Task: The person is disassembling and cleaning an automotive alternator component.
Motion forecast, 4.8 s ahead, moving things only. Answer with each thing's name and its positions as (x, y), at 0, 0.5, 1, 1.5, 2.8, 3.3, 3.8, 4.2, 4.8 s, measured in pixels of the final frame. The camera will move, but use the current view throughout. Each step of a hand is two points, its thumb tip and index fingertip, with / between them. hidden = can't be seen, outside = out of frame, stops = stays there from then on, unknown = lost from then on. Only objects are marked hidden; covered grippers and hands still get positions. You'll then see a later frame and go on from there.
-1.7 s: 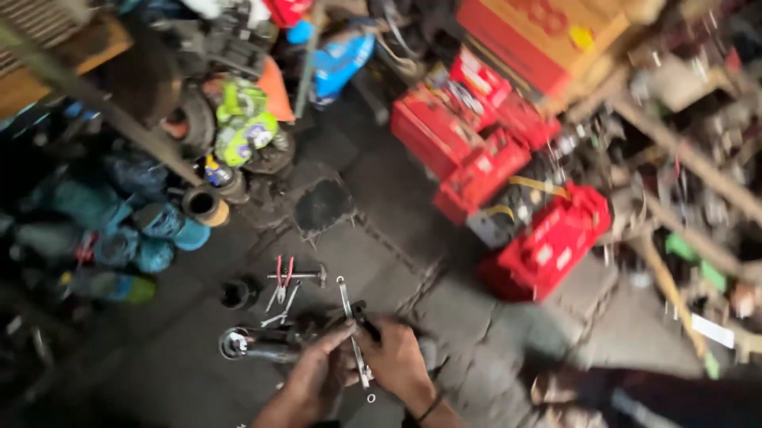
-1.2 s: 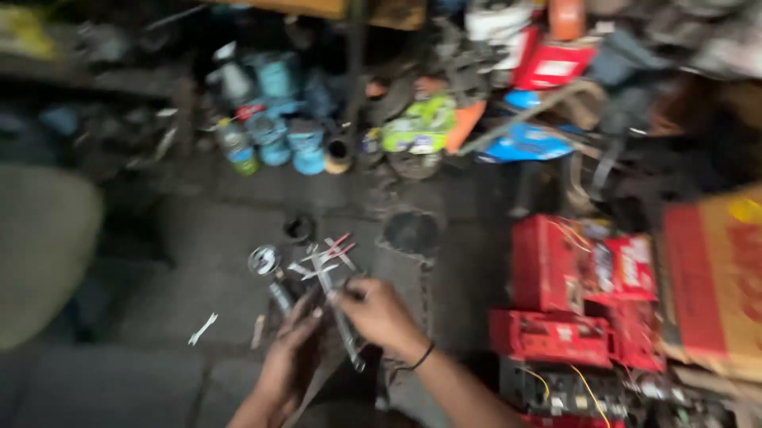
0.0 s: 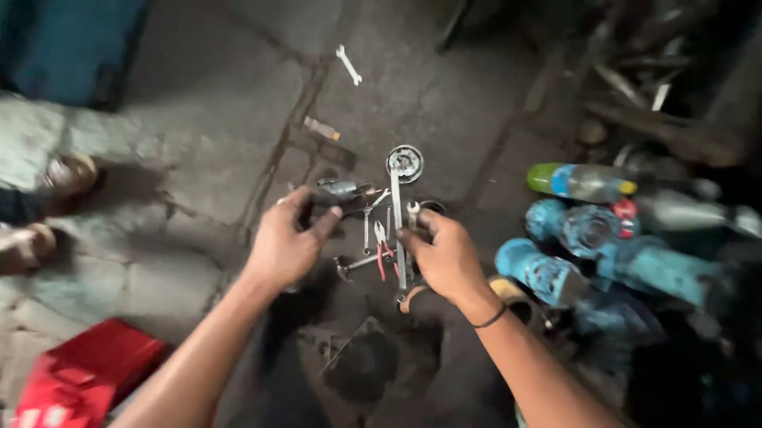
metal starter motor assembly: (333, 196) (369, 230) (366, 237) (368, 245) (388, 245) (388, 246) (391, 245) (389, 238) (388, 245)
long offset ring spanner: (398, 232) (423, 276) (432, 269) (428, 264) (340, 231) (347, 222) (350, 225) (352, 222) (359, 230)
short open-end spanner: (413, 224) (442, 270) (444, 276) (440, 270) (429, 243) (430, 248) (427, 251) (423, 257) (419, 252)
left hand: (330, 207)/(321, 196) (317, 263)/(330, 194) (349, 246)/(329, 232) (379, 243)/(337, 242) (372, 202)/(362, 201) (381, 195)/(366, 192) (396, 195)/(378, 196) (394, 190)/(365, 189) (414, 208)/(400, 208)
right hand: (397, 229)/(396, 221) (416, 276)/(409, 263) (433, 269)/(431, 261) (430, 264)/(425, 257) (449, 240)/(445, 235) (453, 246)/(448, 235) (439, 250)/(443, 241) (430, 248)/(431, 242) (423, 263)/(421, 244)

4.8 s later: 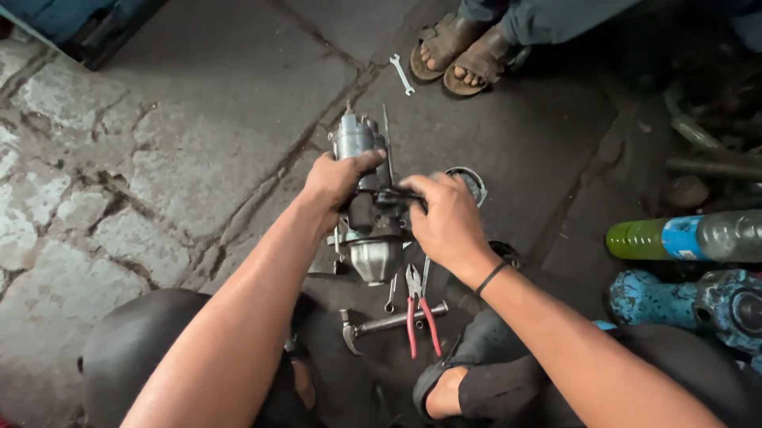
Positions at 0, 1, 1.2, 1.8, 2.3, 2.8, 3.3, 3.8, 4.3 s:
long offset ring spanner: (335, 202) (343, 208) (346, 207) (319, 196) (352, 195) (364, 207) (366, 198) (455, 140) (452, 163)
short open-end spanner: (405, 195) (399, 198) (397, 198) (407, 198) (423, 197) (567, 223) hidden hidden hidden
left hand: (380, 152)/(367, 161) (383, 168)/(367, 170) (385, 168)/(370, 170) (315, 138)/(331, 151) (336, 138)/(368, 145) (358, 150)/(381, 155) (363, 135)/(373, 133) (353, 161)/(339, 141) (372, 209)/(356, 132)
right hand: (414, 204)/(403, 186) (418, 203)/(413, 200) (418, 200)/(410, 196) (421, 213)/(401, 192) (439, 215)/(417, 190) (577, 222)/(578, 201) (507, 213)/(514, 199) (413, 170)/(403, 180) (422, 168)/(405, 180)

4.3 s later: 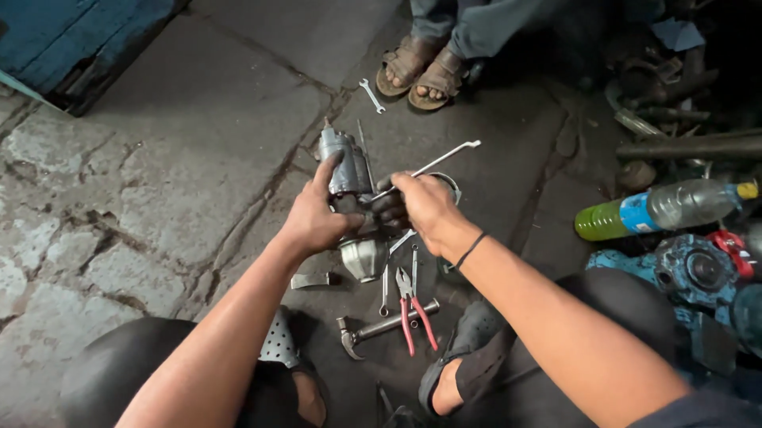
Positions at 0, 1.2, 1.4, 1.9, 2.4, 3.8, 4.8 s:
long offset ring spanner: (423, 170) (420, 190) (420, 189) (416, 171) (376, 164) (420, 199) (404, 171)
left hand: (355, 218)/(334, 150) (366, 206)/(311, 157) (361, 199)/(317, 164) (363, 205)/(312, 160) (366, 192)/(312, 163) (360, 202)/(314, 163) (385, 233)/(318, 148)
right hand: (397, 177)/(382, 189) (447, 151)/(442, 175) (423, 160)/(435, 178) (394, 156)/(413, 172) (367, 147)/(364, 169) (440, 182)/(430, 185) (417, 151)/(401, 166)

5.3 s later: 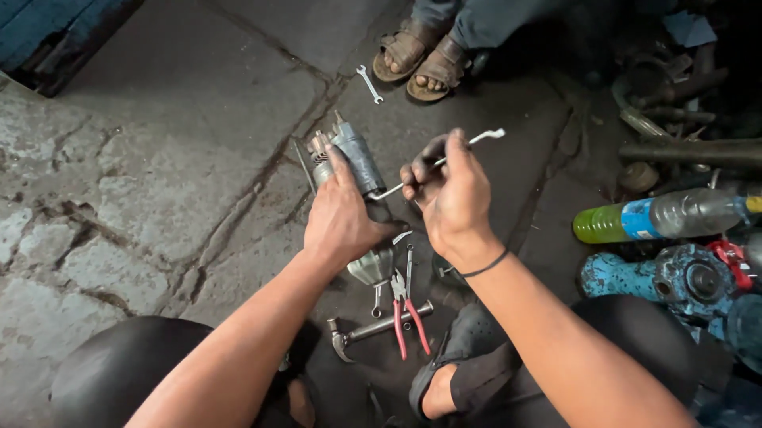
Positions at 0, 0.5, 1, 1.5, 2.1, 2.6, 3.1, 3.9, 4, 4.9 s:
metal starter motor assembly: (356, 204) (357, 203) (354, 201) (354, 204) (358, 221) (346, 201) (351, 197) (349, 191) (347, 194) (344, 197)
long offset ring spanner: (437, 165) (448, 168) (438, 162) (435, 160) (444, 189) (444, 170) (420, 160) (411, 157) (407, 160) (404, 159)
left hand: (402, 230)/(318, 147) (400, 230)/(322, 143) (398, 225)/(328, 143) (399, 226)/(337, 141) (399, 230)/(398, 192) (395, 215)/(327, 150) (401, 213)/(345, 185) (391, 211)/(349, 188) (392, 207)/(347, 182) (381, 177)/(322, 160)
right hand: (459, 131)/(435, 154) (477, 135)/(453, 154) (477, 102)/(470, 134) (431, 123)/(465, 143) (417, 156)/(440, 181) (434, 135)/(471, 159) (408, 121)/(440, 143) (392, 116)/(427, 145) (394, 115)/(428, 148) (585, 58)/(528, 82)

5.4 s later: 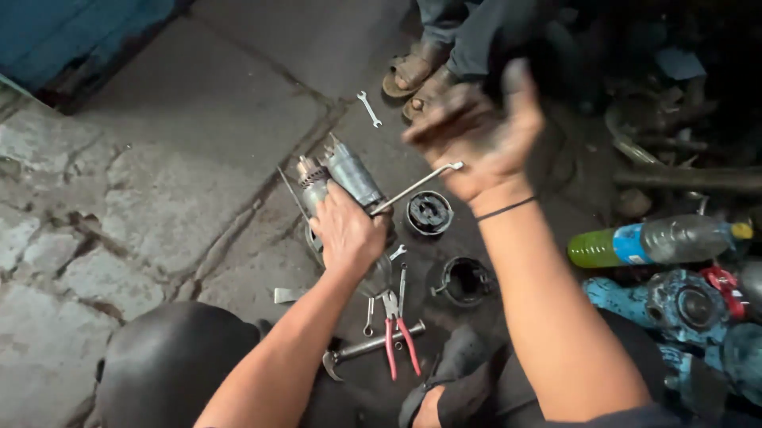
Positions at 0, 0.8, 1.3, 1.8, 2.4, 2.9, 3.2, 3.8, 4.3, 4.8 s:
long offset ring spanner: (414, 188) (413, 189) (407, 192) (388, 198) (382, 226) (435, 178) (435, 177) (379, 209) (446, 171) (441, 179)
left hand: (390, 213)/(333, 188) (397, 216)/(335, 187) (387, 199)/(336, 194) (391, 206)/(335, 190) (379, 203)/(353, 194) (410, 234)/(358, 196) (405, 241)/(365, 205) (382, 221)/(368, 192) (404, 246)/(363, 203) (404, 247)/(362, 205)
right hand: (537, 64)/(479, 111) (471, 111)/(447, 163) (557, 89)/(520, 127) (511, 61)/(456, 110) (352, 218)/(364, 222) (445, 132)/(427, 163) (448, 136)/(432, 169) (355, 193)/(368, 192) (460, 128)/(443, 154) (461, 140)/(442, 162)

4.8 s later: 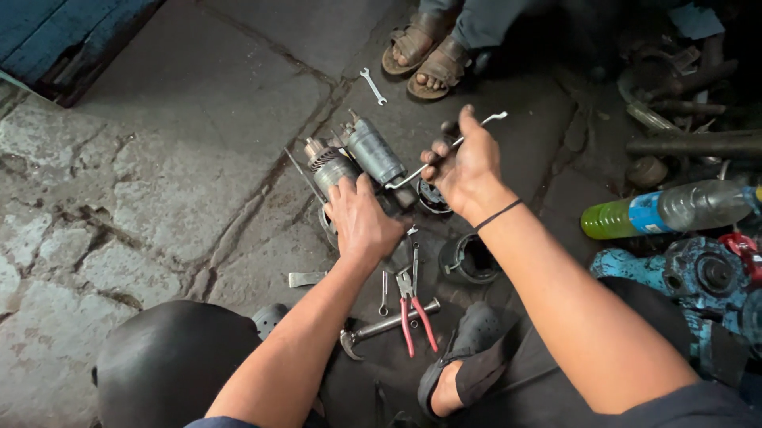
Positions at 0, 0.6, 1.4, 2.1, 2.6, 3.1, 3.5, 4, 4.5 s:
long offset ring spanner: (446, 150) (376, 190) (440, 169) (451, 179) (454, 179) (446, 173) (427, 173) (452, 182) (446, 179)
left hand: (409, 222)/(365, 179) (388, 195)/(371, 168) (384, 238)/(375, 207) (379, 247)/(361, 214) (401, 238)/(368, 204) (387, 216)/(374, 193) (386, 216)/(378, 191) (383, 213)/(378, 189) (420, 182)/(412, 187)
right hand: (467, 107)/(448, 131) (358, 180)/(369, 171) (440, 147)/(427, 165) (466, 151)/(451, 165) (468, 153)/(453, 165) (461, 157)/(444, 163) (432, 153)/(416, 174) (461, 160)/(449, 168) (457, 161)/(440, 169)

